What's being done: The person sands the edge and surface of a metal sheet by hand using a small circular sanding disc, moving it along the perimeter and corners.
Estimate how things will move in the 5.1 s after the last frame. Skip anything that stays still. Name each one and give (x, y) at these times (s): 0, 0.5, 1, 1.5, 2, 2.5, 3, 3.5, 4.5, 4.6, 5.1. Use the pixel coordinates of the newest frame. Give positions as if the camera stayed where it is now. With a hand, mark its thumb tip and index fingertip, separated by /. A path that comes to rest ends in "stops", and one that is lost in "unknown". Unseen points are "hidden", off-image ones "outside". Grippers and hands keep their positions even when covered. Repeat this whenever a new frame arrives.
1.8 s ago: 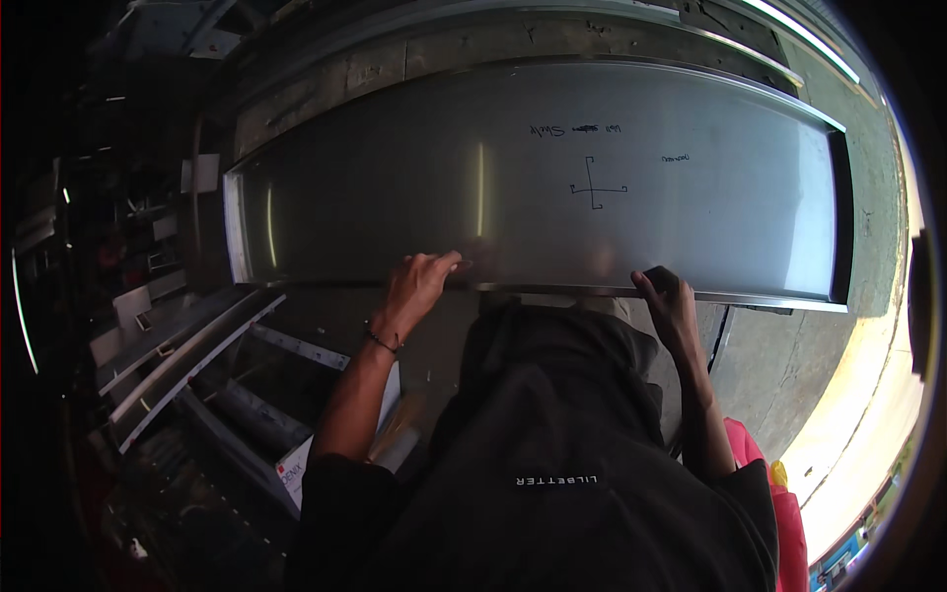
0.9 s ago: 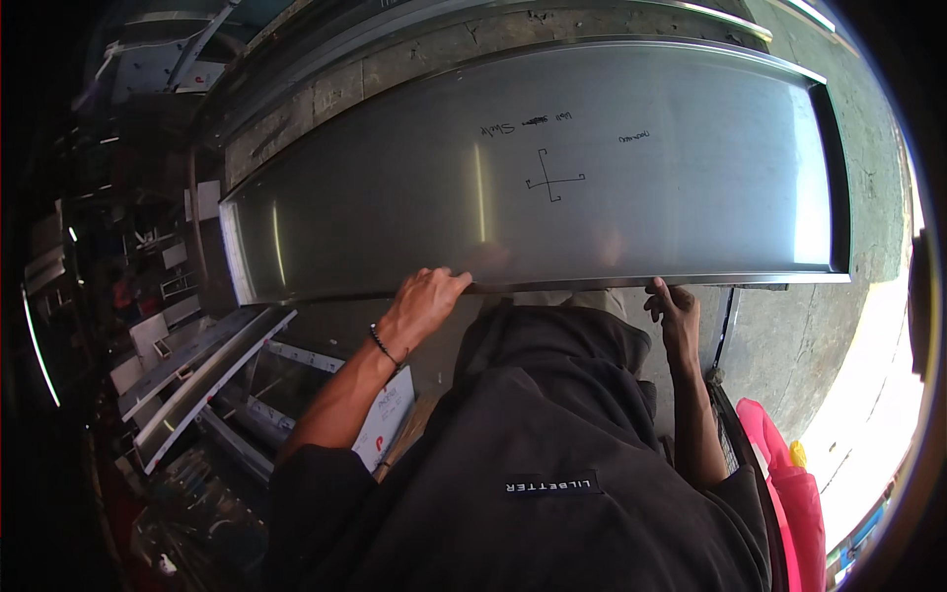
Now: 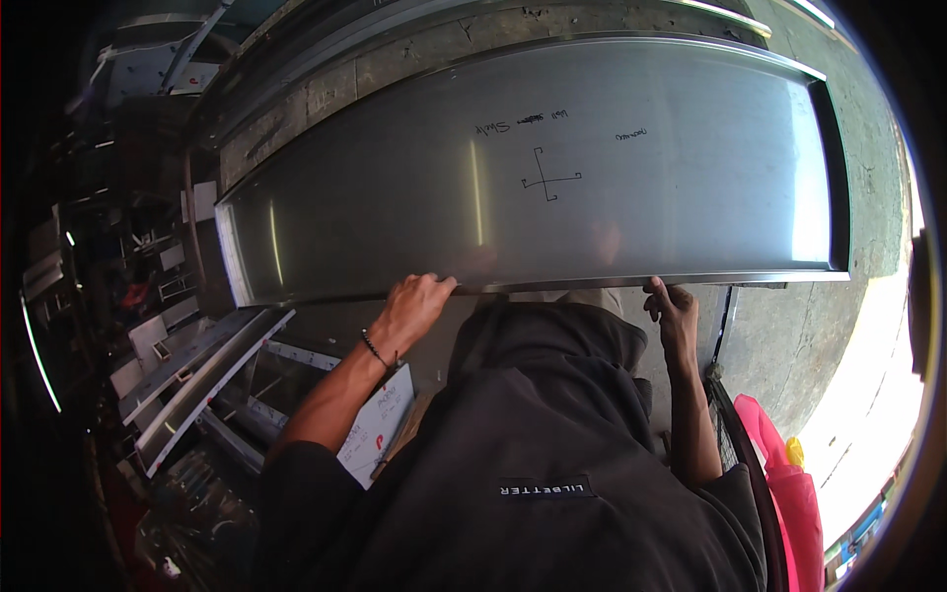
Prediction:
round red and green sanding disc: (444, 280) (495, 278) (548, 276) (463, 280) (492, 267) (517, 263) (535, 260) (539, 259) (554, 257) (539, 258) (527, 258)
left hand: (451, 291)/(459, 286) (459, 290)/(463, 288) (537, 288)/(544, 282) (465, 270)/(471, 272) (504, 260)/(507, 255) (532, 258)/(536, 256) (551, 254)/(554, 254) (557, 258)/(561, 256) (567, 256)/(571, 256) (549, 253)/(556, 253) (543, 250)/(548, 252)

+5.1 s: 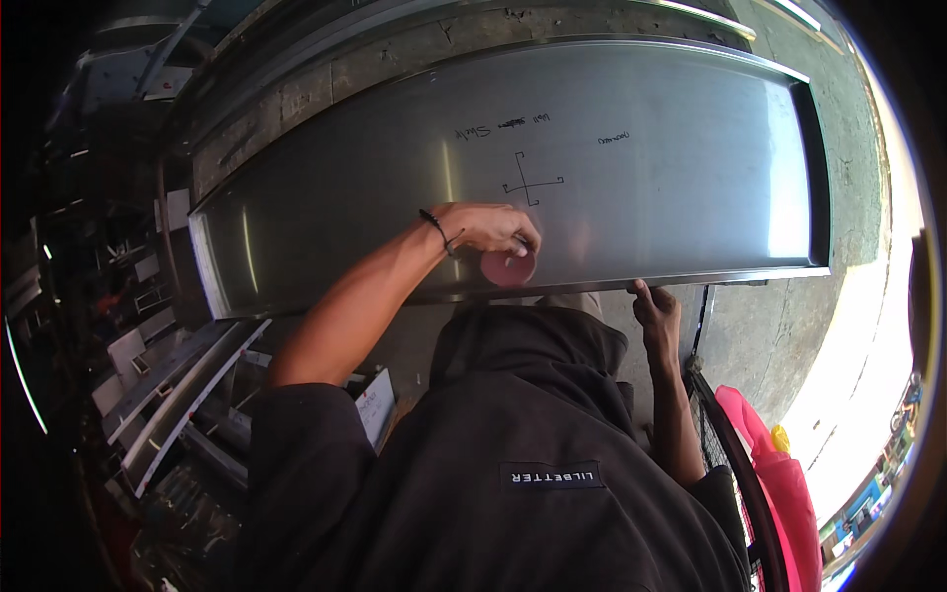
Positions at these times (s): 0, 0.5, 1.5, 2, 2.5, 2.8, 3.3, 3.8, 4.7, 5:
round red and green sanding disc: (507, 262) (483, 267) (448, 274) (450, 275) (432, 279) (535, 267) hidden hidden (541, 278) (553, 278)
left hand: (524, 254)/(529, 255) (498, 261)/(503, 264) (460, 270)/(466, 268) (465, 269)/(470, 268) (450, 272)/(456, 270) (546, 263)/(550, 263) (528, 287)/(541, 283) (498, 285)/(508, 283) (526, 289)/(543, 285) (543, 293)/(551, 285)

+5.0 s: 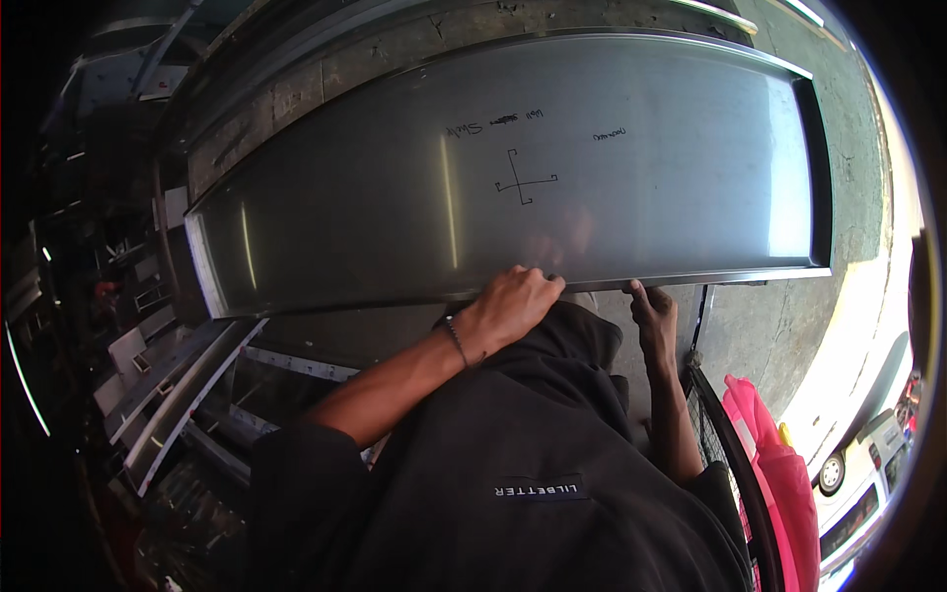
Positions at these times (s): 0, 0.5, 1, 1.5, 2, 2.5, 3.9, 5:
round red and green sanding disc: (550, 277) (495, 271) (438, 267) (381, 263) (376, 265) hidden (395, 277) (466, 269)
left hand: (540, 292)/(548, 284) (556, 306)/(561, 288) (522, 303)/(527, 287) (370, 277)/(377, 266) (366, 266)/(371, 252) unknown
right hand: (636, 279)/(628, 295) (641, 280)/(637, 299) (644, 283)/(639, 297) (604, 282)/(618, 279) (496, 307)/(499, 290) (489, 305)/(502, 288) (479, 265)/(508, 275) (627, 283)/(642, 291)

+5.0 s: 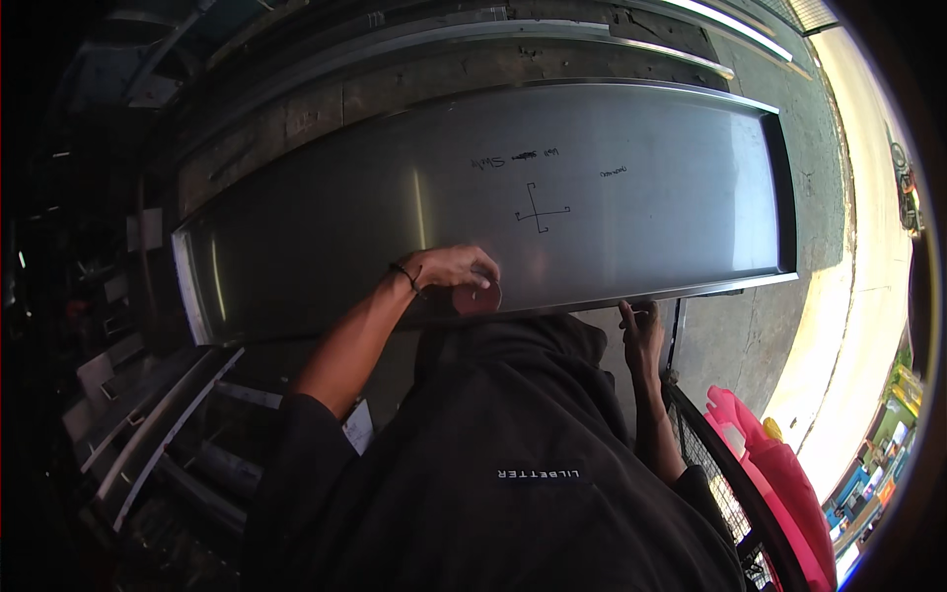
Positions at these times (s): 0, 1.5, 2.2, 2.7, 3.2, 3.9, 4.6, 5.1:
round red and green sanding disc: (475, 296) (466, 297) (474, 298) (491, 284) (518, 292) (459, 298) (516, 292) (508, 293)
left hand: (489, 289)/(494, 282) (479, 292)/(484, 289) (495, 303)/(498, 298) (492, 286)/(506, 270) (522, 286)/(530, 277) (470, 293)/(481, 287) (532, 289)/(540, 283) (523, 292)/(534, 287)

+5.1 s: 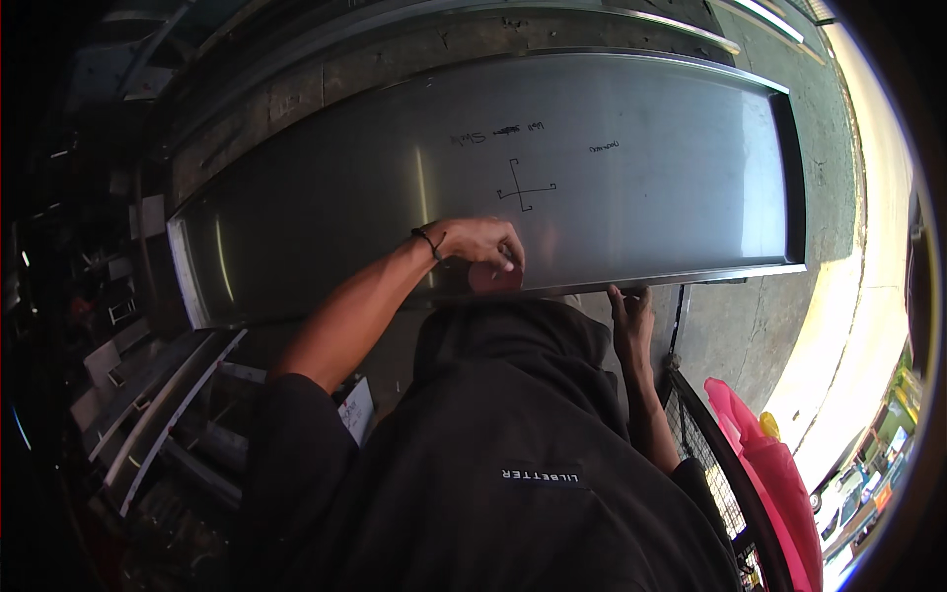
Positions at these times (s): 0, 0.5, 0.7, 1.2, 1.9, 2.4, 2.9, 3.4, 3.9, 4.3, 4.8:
round red and green sanding disc: (494, 274) (519, 272) (505, 271) (506, 270) (456, 205) (452, 234) (427, 220) (428, 211) (492, 219) (502, 235) (503, 235)
left hand: (509, 273)/(521, 268) (535, 270)/(545, 261) (518, 269)/(528, 260) (517, 270)/(530, 263) (454, 213)/(455, 197) (436, 301)/(380, 238) (376, 225)/(389, 236) (380, 219)/(391, 218) (463, 223)/(470, 204) (480, 200)/(480, 218) (484, 209)/(483, 224)
right hand: (611, 286)/(627, 289) (612, 286)/(628, 289) (613, 288)/(629, 291) (614, 287)/(630, 289) (605, 289)/(619, 301) (491, 251)/(496, 251) (478, 213)/(474, 240) (477, 201)/(474, 217) (511, 200)/(505, 226) (535, 235)/(538, 256) (536, 228)/(540, 251)

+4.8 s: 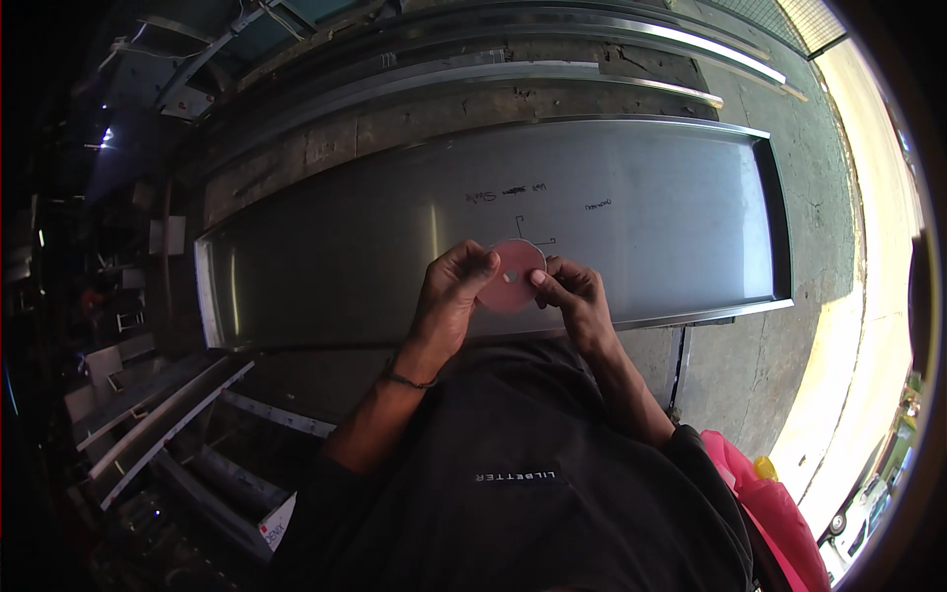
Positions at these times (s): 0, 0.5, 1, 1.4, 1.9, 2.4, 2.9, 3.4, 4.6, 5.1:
round red and green sanding disc: (507, 277) (510, 274) (509, 274) (511, 264) (486, 255) (492, 259) (491, 258) (491, 271) (517, 320) (549, 314)
left hand: (492, 253)/(491, 266) (498, 247)/(498, 268) (492, 243)/(492, 265) (491, 243)/(494, 260) (468, 240)/(477, 258) (480, 243)/(482, 265) (480, 244)/(482, 258) (489, 259)/(484, 263) (526, 313)/(529, 311) (557, 307)/(552, 308)
right hand: (535, 272)/(539, 292) (535, 283)/(534, 292) (541, 269)/(535, 283) (543, 260)/(540, 269) (517, 245)/(519, 257) unknown

